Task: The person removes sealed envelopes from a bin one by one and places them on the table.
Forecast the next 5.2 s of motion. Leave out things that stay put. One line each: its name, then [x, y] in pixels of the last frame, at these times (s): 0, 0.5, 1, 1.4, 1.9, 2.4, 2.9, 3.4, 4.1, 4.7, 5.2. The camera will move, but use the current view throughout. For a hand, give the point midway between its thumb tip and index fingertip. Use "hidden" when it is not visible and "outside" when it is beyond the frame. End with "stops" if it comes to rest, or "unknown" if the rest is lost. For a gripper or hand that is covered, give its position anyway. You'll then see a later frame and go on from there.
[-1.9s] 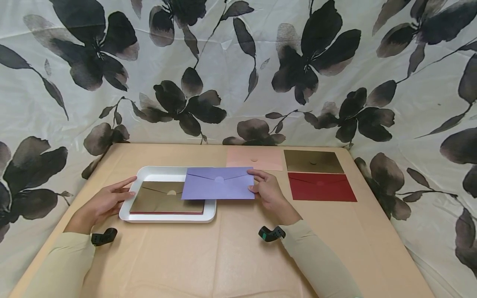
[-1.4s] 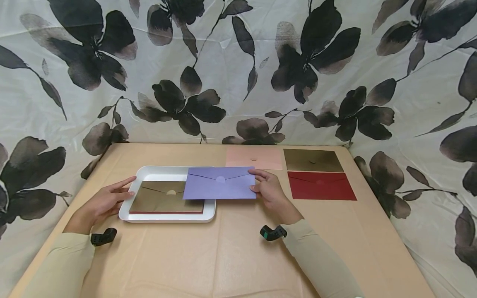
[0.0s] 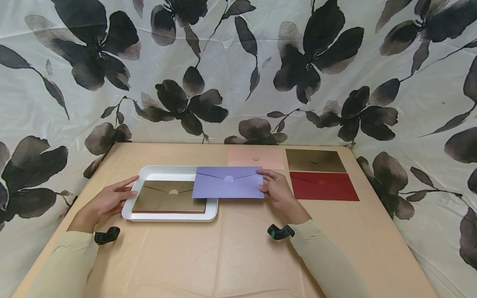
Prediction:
purple envelope: [229, 182] [231, 182] [233, 183] [235, 184] [238, 184] [239, 184] [242, 184] [244, 184] [248, 184] [251, 185] [252, 184]
right hand: [256, 178] [258, 179] [261, 180] [263, 180] [265, 181] [267, 181] [270, 182] [273, 181] [276, 182] [278, 183] [281, 183]

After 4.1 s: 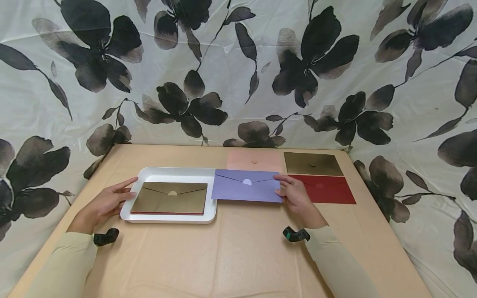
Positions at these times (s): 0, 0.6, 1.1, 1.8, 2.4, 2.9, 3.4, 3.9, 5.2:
purple envelope: [247, 185] [249, 186] [251, 186] stops

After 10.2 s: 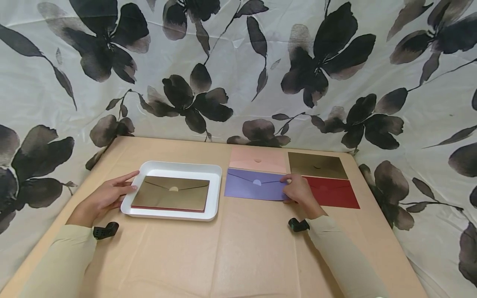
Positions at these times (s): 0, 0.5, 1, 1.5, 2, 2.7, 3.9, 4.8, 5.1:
right hand: [284, 187] [282, 186] [282, 186] [282, 185] [281, 184] [264, 183] [233, 190] [208, 186] [204, 180]

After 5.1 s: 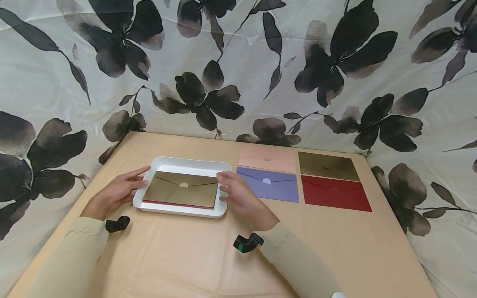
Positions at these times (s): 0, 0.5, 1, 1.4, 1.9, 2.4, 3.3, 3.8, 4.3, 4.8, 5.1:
gold envelope: [181, 189] [181, 189] [181, 188] [182, 182] [182, 182] [182, 181] [193, 182] [205, 185] [215, 189] [223, 194] [228, 195]
right hand: [215, 178] [211, 171] [214, 169] [207, 174] [204, 173] [206, 173] [220, 173] [234, 176] [244, 180] [253, 186] [257, 187]

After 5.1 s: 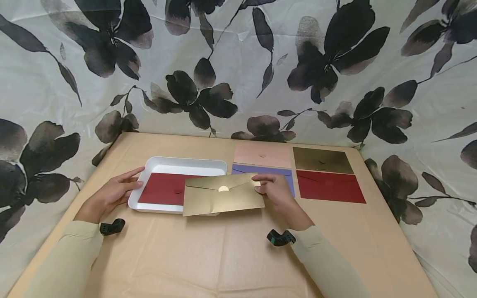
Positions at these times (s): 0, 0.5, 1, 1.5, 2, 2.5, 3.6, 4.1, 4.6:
gold envelope: [224, 194] [230, 196] [235, 199] [238, 199] [241, 199] [246, 200] [256, 204] [264, 207] [271, 210]
right hand: [252, 184] [258, 185] [263, 188] [266, 188] [269, 190] [273, 190] [284, 193] [291, 195] [298, 199]

